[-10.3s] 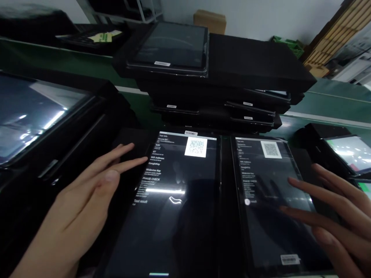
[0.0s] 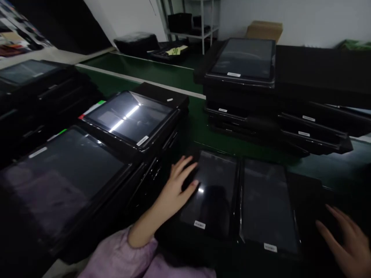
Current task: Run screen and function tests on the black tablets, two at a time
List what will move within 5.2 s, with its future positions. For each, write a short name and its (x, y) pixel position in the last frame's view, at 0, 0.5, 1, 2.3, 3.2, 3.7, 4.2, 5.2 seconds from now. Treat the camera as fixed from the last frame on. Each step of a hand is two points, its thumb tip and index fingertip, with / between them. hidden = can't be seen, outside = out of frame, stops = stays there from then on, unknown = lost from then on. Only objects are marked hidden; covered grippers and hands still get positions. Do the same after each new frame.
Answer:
black tablet with white label: (210, 193) (211, 197) (213, 202) (214, 178) (213, 175) stops
black tablet with white label: (268, 205) (267, 202) (265, 201) (265, 200) (264, 196) stops
black foam tray: (240, 205) (240, 187) stops
left hand: (199, 182)/(199, 165) (238, 164)/(238, 151) (240, 166)/(237, 160) (197, 211)/(199, 170) (199, 147)/(197, 140) (201, 161)/(200, 151) (196, 174)/(194, 158) (196, 168)/(196, 159)

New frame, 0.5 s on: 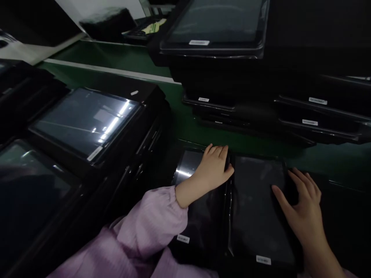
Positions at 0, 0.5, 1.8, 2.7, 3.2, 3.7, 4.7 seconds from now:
black tablet with white label: (200, 202) (202, 207) (201, 181) stops
black tablet with white label: (261, 210) (260, 207) (260, 204) (260, 197) stops
left hand: (230, 162)/(230, 147) (231, 165)/(230, 156) (184, 219)/(181, 176) (180, 148)/(180, 139) (183, 166)/(183, 153) (177, 181)/(175, 161) (177, 174)/(178, 163)
right hand: (274, 187)/(284, 171) (275, 186)/(284, 172) (285, 195)/(285, 184) (294, 198)/(294, 185) (292, 205)/(288, 190) (287, 235)/(271, 226) (265, 234)/(253, 231)

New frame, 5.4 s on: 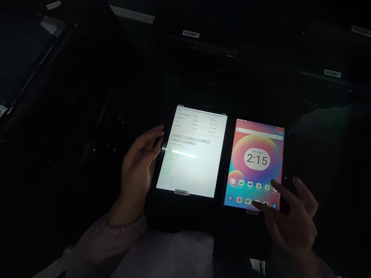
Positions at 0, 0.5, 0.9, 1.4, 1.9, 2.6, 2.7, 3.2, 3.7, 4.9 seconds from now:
left hand: (161, 148)/(160, 134) (163, 148)/(161, 135) (162, 146)/(161, 135) (163, 147)/(162, 137) (162, 147)/(162, 136) (163, 148)/(164, 137) (162, 147)/(164, 136) (163, 147)/(164, 138) (163, 148)/(164, 137) (176, 171)/(165, 136)
right hand: (265, 204)/(254, 207) (268, 201)/(255, 203) (277, 191)/(264, 189) (285, 191)/(272, 186) (283, 192)/(272, 186) (266, 193)/(260, 183) (273, 202)/(262, 187) (255, 195)/(251, 186) (276, 186)/(267, 181) (302, 191)/(290, 175)

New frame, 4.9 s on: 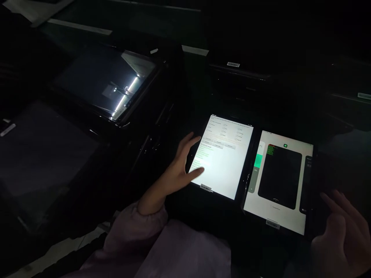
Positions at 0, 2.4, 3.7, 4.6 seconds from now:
left hand: (204, 167)/(199, 137) (211, 163)/(200, 131) (196, 149)/(191, 123) (196, 145)/(194, 127)

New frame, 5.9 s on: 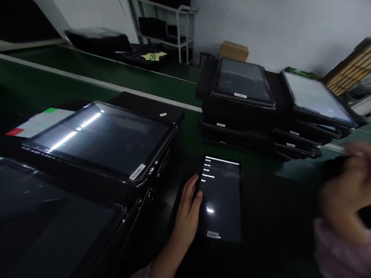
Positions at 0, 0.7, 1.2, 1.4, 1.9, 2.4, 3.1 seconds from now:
right hand: (346, 155)/(293, 156) (240, 184)/(234, 172) (240, 183)/(235, 171) (243, 182)/(239, 172) (241, 184)/(233, 185) (243, 181)/(237, 178) (252, 185)/(244, 180)

